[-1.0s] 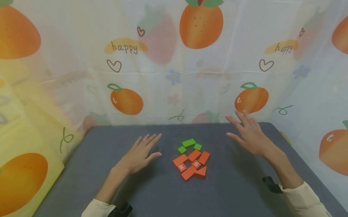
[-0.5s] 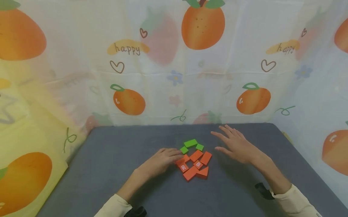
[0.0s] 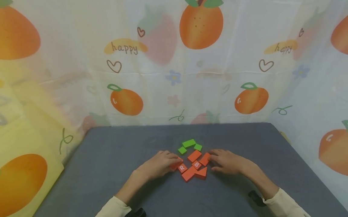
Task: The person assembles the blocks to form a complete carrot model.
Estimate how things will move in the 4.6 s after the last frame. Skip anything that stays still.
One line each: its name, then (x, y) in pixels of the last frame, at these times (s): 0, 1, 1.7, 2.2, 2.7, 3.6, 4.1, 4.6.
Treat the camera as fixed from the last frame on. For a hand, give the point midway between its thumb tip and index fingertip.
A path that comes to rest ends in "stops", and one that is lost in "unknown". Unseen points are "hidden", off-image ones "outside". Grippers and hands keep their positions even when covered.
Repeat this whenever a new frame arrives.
orange rectangular block: (176, 165) (176, 183) (180, 177) (185, 190) (187, 191) stops
orange rectangular block: (205, 159) (219, 178) (205, 174) (197, 190) stops
orange square block with letter R: (182, 168) (182, 168) (178, 157) stops
orange triangular block: (202, 173) (202, 173) (197, 162) stops
left hand: (175, 165) (178, 185) (182, 178) (183, 194) (182, 191) (183, 190) (185, 189) (187, 202)
right hand: (206, 166) (211, 180) (196, 175) (190, 189) (190, 188) (188, 188) (188, 185) (186, 151)

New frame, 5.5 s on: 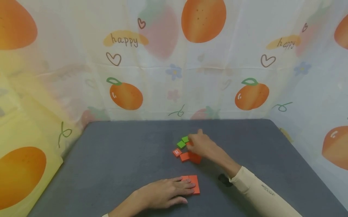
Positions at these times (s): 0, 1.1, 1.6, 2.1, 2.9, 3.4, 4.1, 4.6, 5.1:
orange rectangular block: (190, 145) (203, 183) stops
orange square block with letter R: (177, 153) (177, 153) (177, 153) (177, 153) (177, 153) (177, 153) (175, 153) (182, 154) (198, 184)
right hand: (186, 146) (193, 181) (191, 181) (190, 181) (190, 179) (175, 153) (170, 153) (178, 155) (192, 184)

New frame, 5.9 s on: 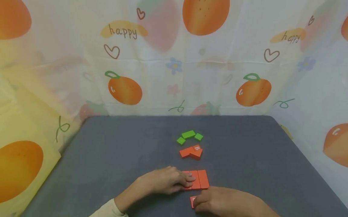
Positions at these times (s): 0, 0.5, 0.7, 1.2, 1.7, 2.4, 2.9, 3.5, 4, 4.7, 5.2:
orange square block with letter R: (194, 202) (193, 194) stops
orange square block with letter B: (197, 148) (197, 148) (197, 148) (197, 148) (197, 148) (196, 148) (207, 147) (214, 149) (216, 151) (209, 189) (203, 193)
right hand: (194, 214) (192, 208) (193, 207) (194, 205) (195, 208) (195, 155) (205, 151) (208, 151) (212, 154) (205, 192) (199, 195)

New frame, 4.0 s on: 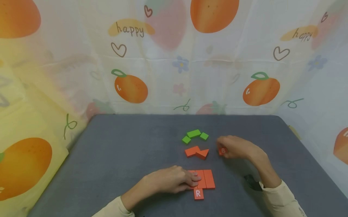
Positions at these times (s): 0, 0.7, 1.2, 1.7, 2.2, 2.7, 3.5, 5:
orange rectangular block: (192, 151) (192, 151) (192, 151) (192, 151) (192, 151) (192, 151) (198, 148) (207, 198)
orange square block with letter B: (222, 151) (215, 189) (209, 193) stops
right hand: (218, 154) (211, 192) (204, 195) (203, 195) (203, 192) (201, 150) (197, 149) (208, 197)

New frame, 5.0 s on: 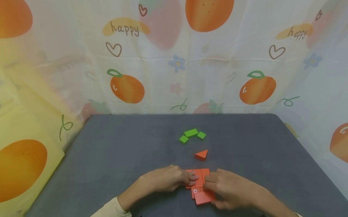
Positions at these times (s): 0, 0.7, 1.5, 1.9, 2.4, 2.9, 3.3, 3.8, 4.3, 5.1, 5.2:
orange rectangular block: (204, 197) (202, 204) stops
orange triangular block: (202, 154) (202, 154) (202, 154) (202, 154) (202, 154) (202, 154) (200, 156) (200, 156) (207, 191) (203, 213) (203, 212)
right hand: (205, 196) (200, 204) (200, 204) (199, 203) (199, 180) (200, 158) (197, 158) (198, 158) (200, 193) (200, 212) (200, 212)

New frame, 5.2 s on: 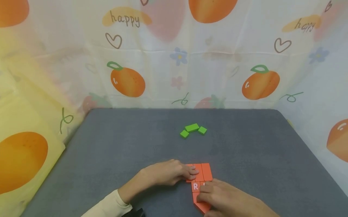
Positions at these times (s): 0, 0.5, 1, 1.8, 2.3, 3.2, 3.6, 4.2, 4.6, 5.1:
green rectangular block: (192, 128) (192, 128) (192, 128) (192, 128) (192, 128) (191, 128) (192, 127) (197, 150) (196, 156) (196, 160)
right hand: (200, 207) (202, 208) (196, 195) (198, 139) (192, 127) (190, 128) (192, 127) (197, 151) (192, 155) (191, 158)

